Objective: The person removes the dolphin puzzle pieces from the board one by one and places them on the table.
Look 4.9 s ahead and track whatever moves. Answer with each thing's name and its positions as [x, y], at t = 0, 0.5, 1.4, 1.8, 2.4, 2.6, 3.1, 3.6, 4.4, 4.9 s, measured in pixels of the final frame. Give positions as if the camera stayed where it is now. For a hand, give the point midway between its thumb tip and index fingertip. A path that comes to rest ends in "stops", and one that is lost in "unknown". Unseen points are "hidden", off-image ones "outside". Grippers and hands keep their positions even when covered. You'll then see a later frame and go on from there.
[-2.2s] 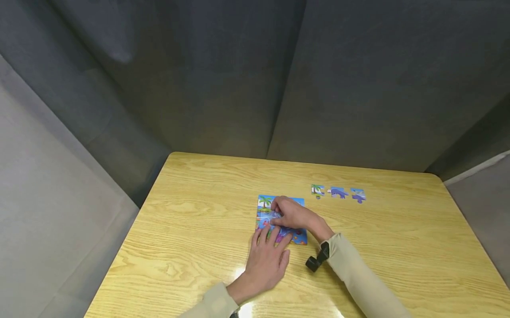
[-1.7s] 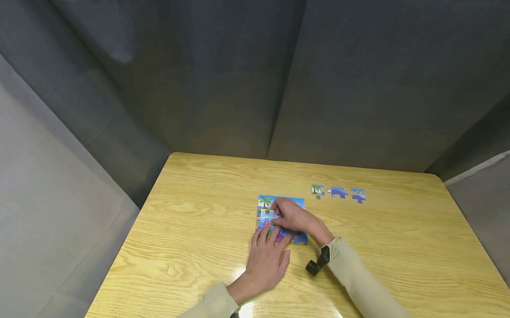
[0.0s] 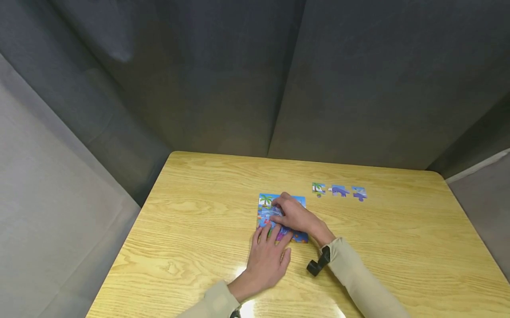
blue jigsaw piece with island shore: [267, 214] [269, 213] [300, 209] [316, 208] [320, 207] stops
right hand: [278, 210] [279, 210] [309, 209] [324, 207] [328, 207] [329, 206] [329, 205] [329, 205] [297, 216] [291, 217]

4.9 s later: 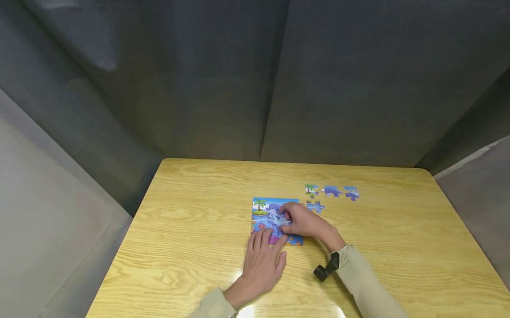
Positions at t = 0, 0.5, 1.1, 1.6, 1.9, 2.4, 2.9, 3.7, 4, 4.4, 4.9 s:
jigsaw piece with dolphin face: [276, 220] [276, 219] [276, 219] [275, 220] [276, 218] [281, 217] [304, 215] [330, 208] [335, 208] stops
right hand: [286, 219] [287, 219] [286, 219] [285, 219] [285, 220] [291, 217] [315, 215] [340, 208] [343, 208] stops

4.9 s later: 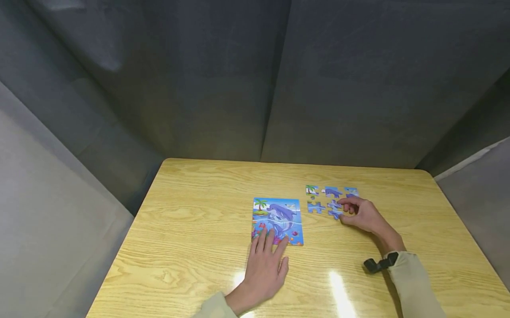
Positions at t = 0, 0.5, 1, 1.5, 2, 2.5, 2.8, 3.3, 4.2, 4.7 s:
right hand: [344, 210] [344, 209] [338, 210] [312, 221] [300, 221] [300, 222] [300, 222] [300, 222] [307, 221] [308, 221]

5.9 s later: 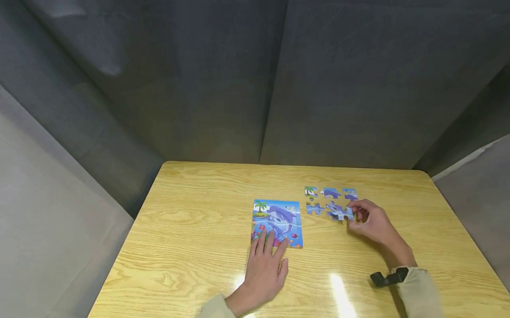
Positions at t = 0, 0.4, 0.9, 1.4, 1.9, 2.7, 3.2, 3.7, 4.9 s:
blue jigsaw piece with dolphin back and waves: [343, 214] [352, 212] stops
left hand: [294, 246] [293, 246] [294, 247] [294, 247] [294, 247] [277, 233] [269, 225] stops
right hand: [352, 213] [360, 212] [362, 212] [361, 212] [351, 211] [289, 226] [287, 227] [276, 229] [275, 230]

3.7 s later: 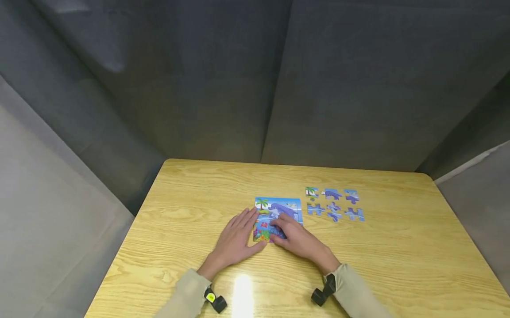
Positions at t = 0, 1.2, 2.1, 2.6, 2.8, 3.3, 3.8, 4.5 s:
corner jigsaw piece with green seaweed: [262, 233] [263, 231] [263, 230] [263, 231] [263, 231] [263, 231] [264, 230] [282, 232]
right hand: [276, 229] [274, 230] [274, 230] [273, 229] [272, 229] [271, 230] [275, 232] [291, 232]

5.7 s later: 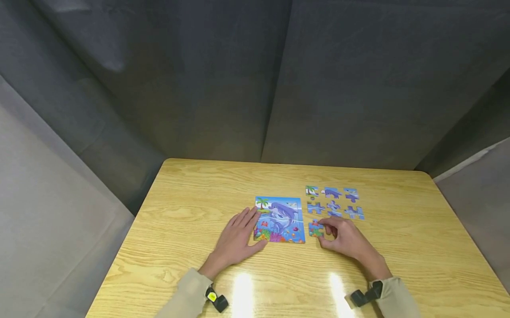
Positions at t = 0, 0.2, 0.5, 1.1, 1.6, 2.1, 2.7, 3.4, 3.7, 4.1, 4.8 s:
right hand: [325, 230] [325, 230] [324, 229] [304, 229] [288, 228] [286, 231] [286, 232] [286, 232] [287, 230] [286, 231] [294, 231]

